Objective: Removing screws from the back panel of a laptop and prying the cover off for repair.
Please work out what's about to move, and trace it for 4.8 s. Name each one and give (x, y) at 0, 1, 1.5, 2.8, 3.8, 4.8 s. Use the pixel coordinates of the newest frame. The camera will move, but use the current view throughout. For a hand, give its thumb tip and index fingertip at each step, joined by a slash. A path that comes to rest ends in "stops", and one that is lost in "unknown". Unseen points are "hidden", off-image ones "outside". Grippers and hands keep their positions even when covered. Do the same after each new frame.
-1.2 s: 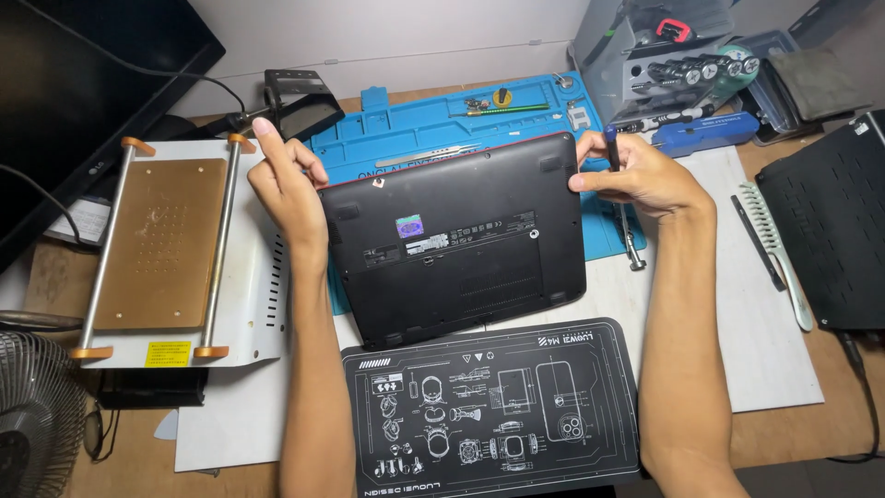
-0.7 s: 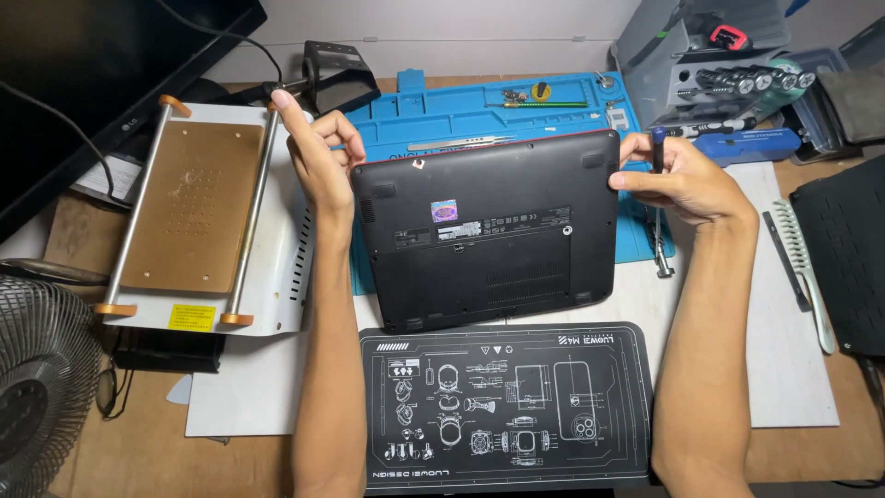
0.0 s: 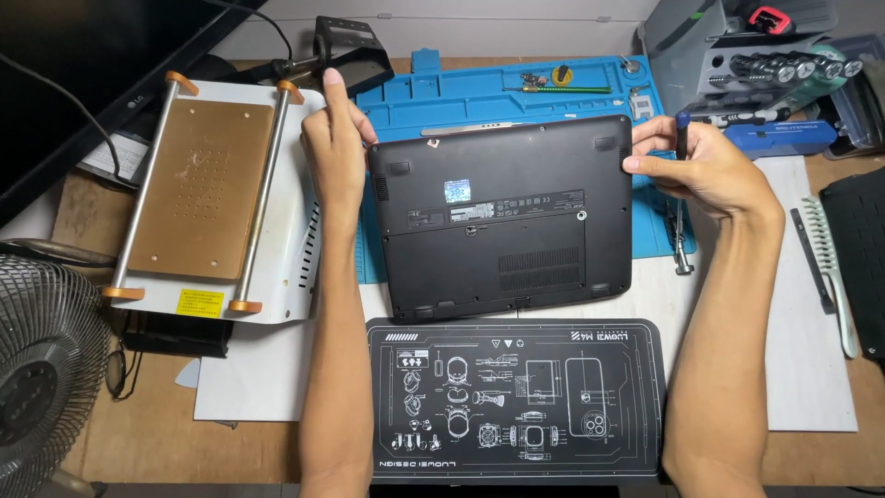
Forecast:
black screwdriver with blue cap: (682, 166) (601, 100) (601, 90) (686, 53) (669, 64) (661, 75)
left hand: (331, 80)/(373, 148) (418, 141)/(395, 174) (533, 150)/(525, 143) (500, 108)/(500, 115) (523, 121)/(516, 100) (500, 112)/(511, 112)
right hand: (626, 164)/(629, 144) (639, 75)/(649, 55) (627, 76)/(639, 62) (740, 33)/(759, 31) (735, 37)/(754, 25) (688, 62)/(731, 23)

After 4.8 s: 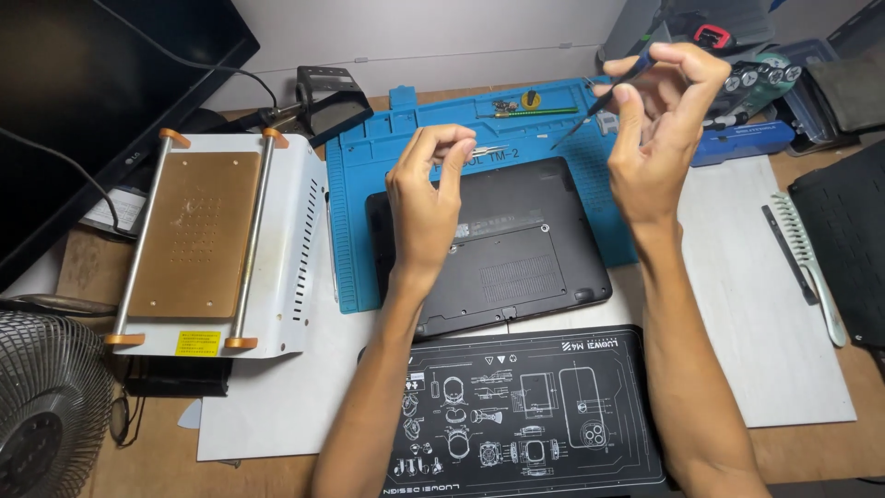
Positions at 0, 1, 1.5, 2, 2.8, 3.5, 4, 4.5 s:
black screwdriver with blue cap: (604, 100) (597, 102) (601, 103) (598, 107) (597, 109) (621, 85) (599, 97) (601, 99)
left hand: (465, 143)/(475, 142) (478, 151)/(479, 154) (482, 157)/(482, 162) (487, 174)/(483, 176) (488, 183)/(480, 183) (485, 175)/(482, 178) (490, 172)/(489, 175) (493, 177)/(492, 179)
right hand: (628, 86)/(656, 52) (606, 94)/(628, 69) (612, 91)/(634, 70) (609, 92)/(631, 72) (612, 89)/(641, 68) (648, 69)/(731, 32) (624, 79)/(712, 39) (624, 84)/(714, 42)

